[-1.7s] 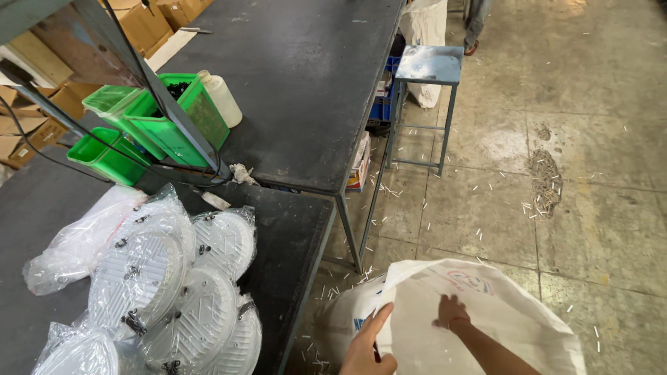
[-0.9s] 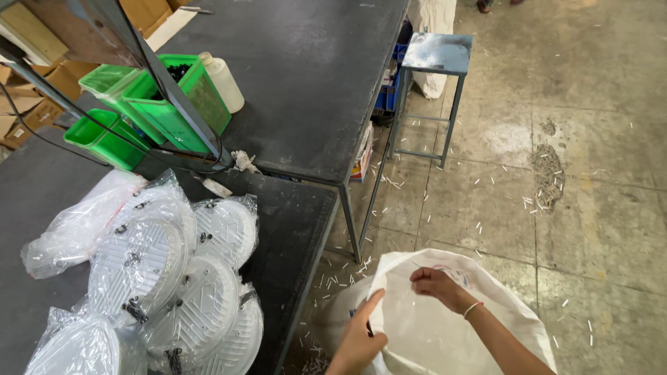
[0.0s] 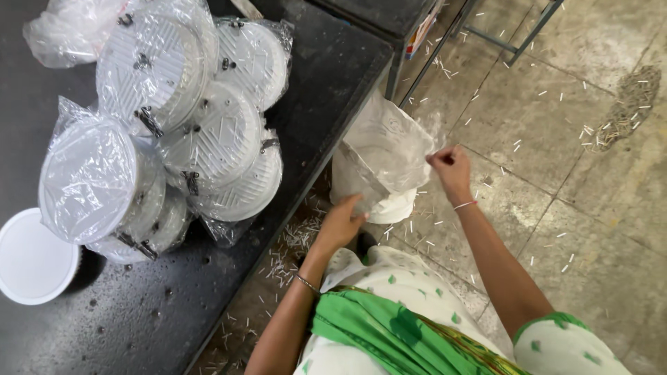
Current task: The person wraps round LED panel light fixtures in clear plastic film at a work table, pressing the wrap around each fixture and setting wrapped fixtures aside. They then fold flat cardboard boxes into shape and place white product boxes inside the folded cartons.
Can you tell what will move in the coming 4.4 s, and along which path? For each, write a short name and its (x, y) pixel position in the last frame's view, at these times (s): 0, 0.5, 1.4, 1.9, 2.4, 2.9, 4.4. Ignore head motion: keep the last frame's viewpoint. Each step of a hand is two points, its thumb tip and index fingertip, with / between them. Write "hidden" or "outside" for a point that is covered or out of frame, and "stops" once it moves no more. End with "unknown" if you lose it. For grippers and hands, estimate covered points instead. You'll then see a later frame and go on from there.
clear plastic bag: (401, 151) (370, 157) outside outside (100, 326) (106, 321) (111, 337)
left hand: (369, 214)/(360, 192) (342, 159)/(330, 147) outside outside outside outside (107, 343)/(46, 365)
right hand: (426, 153)/(435, 154) (416, 161)/(426, 151) outside (80, 358)/(49, 360) (46, 365)/(8, 333) (133, 356)/(89, 348) (85, 344)/(55, 348)

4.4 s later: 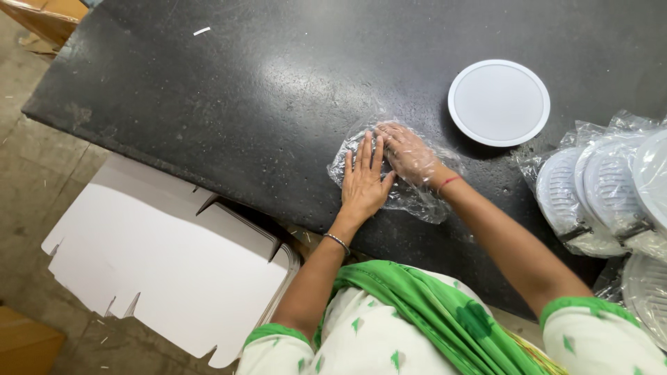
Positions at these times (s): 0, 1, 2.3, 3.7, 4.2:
clear plastic bag: (394, 172) (425, 151) (412, 171) (453, 134) (453, 134)
round white LED panel light: (499, 102) (499, 102) (496, 88) (436, 187) (447, 184)
left hand: (394, 174)/(378, 136) (392, 140)/(383, 112) (403, 197)/(411, 174) (445, 180)/(450, 156) (483, 203)/(496, 177)
right hand: (385, 152)/(377, 128) (436, 188)/(454, 155) (512, 110)/(504, 100) (479, 206)/(471, 195) (493, 207)/(485, 196)

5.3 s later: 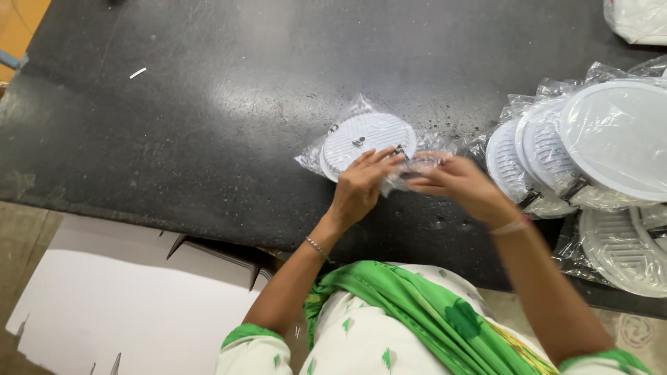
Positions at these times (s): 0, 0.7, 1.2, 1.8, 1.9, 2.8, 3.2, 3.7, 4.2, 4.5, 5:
clear plastic bag: (370, 148) (432, 209) (432, 214) (432, 223) (426, 220) (433, 235) (617, 123) (623, 133) (593, 137) (583, 142) (598, 142)
round white LED panel light: (369, 148) (416, 228) (419, 231) (420, 237) (415, 236) (410, 240) (577, 125) (608, 136) (596, 140) (584, 143) (598, 142)
pile of wrapped LED panel lights: (594, 172) (594, 172) (594, 172) (594, 172) (594, 172) (594, 172) (594, 172) (594, 172) (594, 172) outside outside
left hand: (386, 174)/(399, 167) (407, 194)/(405, 176) (411, 171)/(414, 158) (433, 194)/(425, 177) (419, 195)/(420, 166) (393, 188)/(402, 163) (414, 159)/(415, 138) (540, 154)/(522, 114) (550, 170)/(521, 116) (504, 217)/(487, 132) (506, 207)/(497, 124)
right hand: (429, 170)/(418, 160) (442, 198)/(423, 181) (427, 189)/(413, 183) (429, 185)/(423, 179) (429, 185)/(424, 179) (430, 224)/(434, 205) (611, 220)/(646, 223) (627, 212)/(629, 197) (589, 282)/outside (584, 281)/outside (570, 274)/outside

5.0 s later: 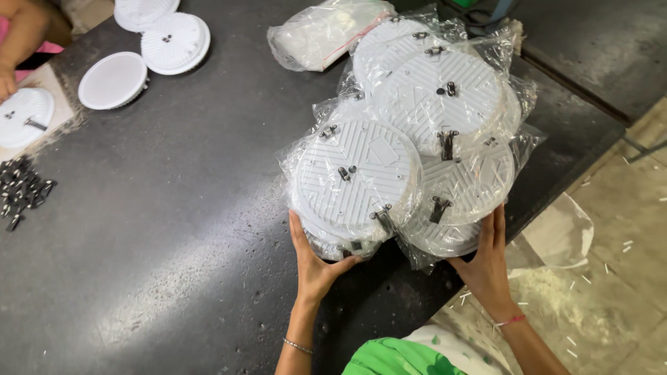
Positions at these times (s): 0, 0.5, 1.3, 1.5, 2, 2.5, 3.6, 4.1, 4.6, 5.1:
clear plastic bag: (354, 174) (365, 143) (365, 117) stops
round white LED panel light: (354, 174) (365, 143) (368, 123) stops
pile of wrapped LED panel lights: (412, 146) (419, 122) (410, 106) (401, 120) stops
left hand: (358, 258)/(289, 212) (366, 229)/(299, 181) (350, 215)/(293, 174) (311, 243)/(266, 219) (303, 332)/(296, 310) outside outside outside outside outside
right hand: (445, 253)/(491, 203) (454, 225)/(497, 171) (466, 201)/(504, 160) (465, 233)/(476, 213) outside outside/(472, 368) outside outside outside outside

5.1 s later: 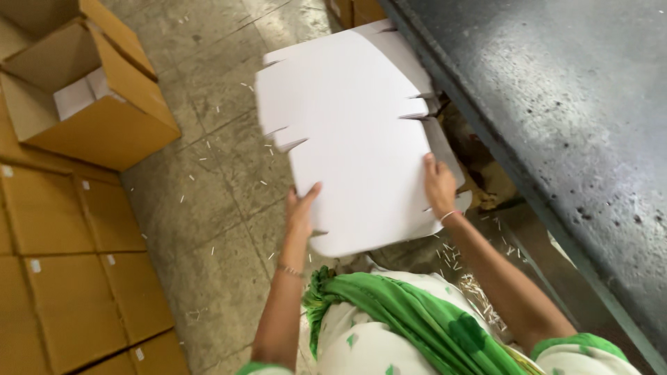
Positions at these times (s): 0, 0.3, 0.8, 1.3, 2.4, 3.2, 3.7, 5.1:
stack of flat cardboard box blanks: (349, 141) (320, 169) (319, 169) (294, 90) outside outside outside outside
left hand: (320, 184)/(308, 179) (279, 217)/(273, 211) (266, 205)/(266, 191) (192, 125)/(200, 114) (597, 165)/(579, 124) (591, 145)/(586, 126) (591, 165)/(587, 137) (641, 240)/(635, 221)
right hand: (427, 150)/(429, 169) (388, 179)/(391, 192) (405, 165)/(421, 123) (371, 98)/(373, 67) outside outside outside outside

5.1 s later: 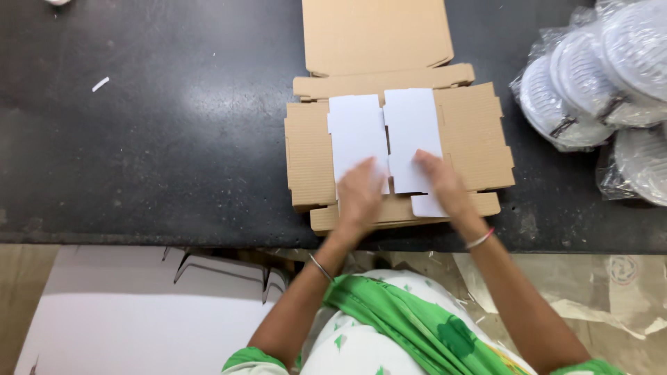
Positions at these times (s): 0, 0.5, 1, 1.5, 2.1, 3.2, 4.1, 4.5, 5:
white and brown folding cardboard box: (386, 135) (394, 133) (393, 142) (374, 145) (382, 152) (401, 150) (411, 160) (415, 157) (418, 146)
left hand: (382, 175)/(371, 161) (336, 94)/(332, 103) (369, 122)/(361, 100) (328, 98)/(331, 108) (265, 137)/(277, 135) (387, 212)/(377, 194) (326, 102)/(344, 107) (343, 120)/(351, 123) (360, 129)/(333, 106)
right hand: (428, 157)/(416, 153) (439, 92)/(444, 88) (425, 117)/(437, 94) (427, 84)/(421, 78) (490, 91)/(468, 90) (442, 230)/(423, 212) (441, 226)/(433, 219) (444, 227)/(434, 222) (428, 218)/(393, 208)

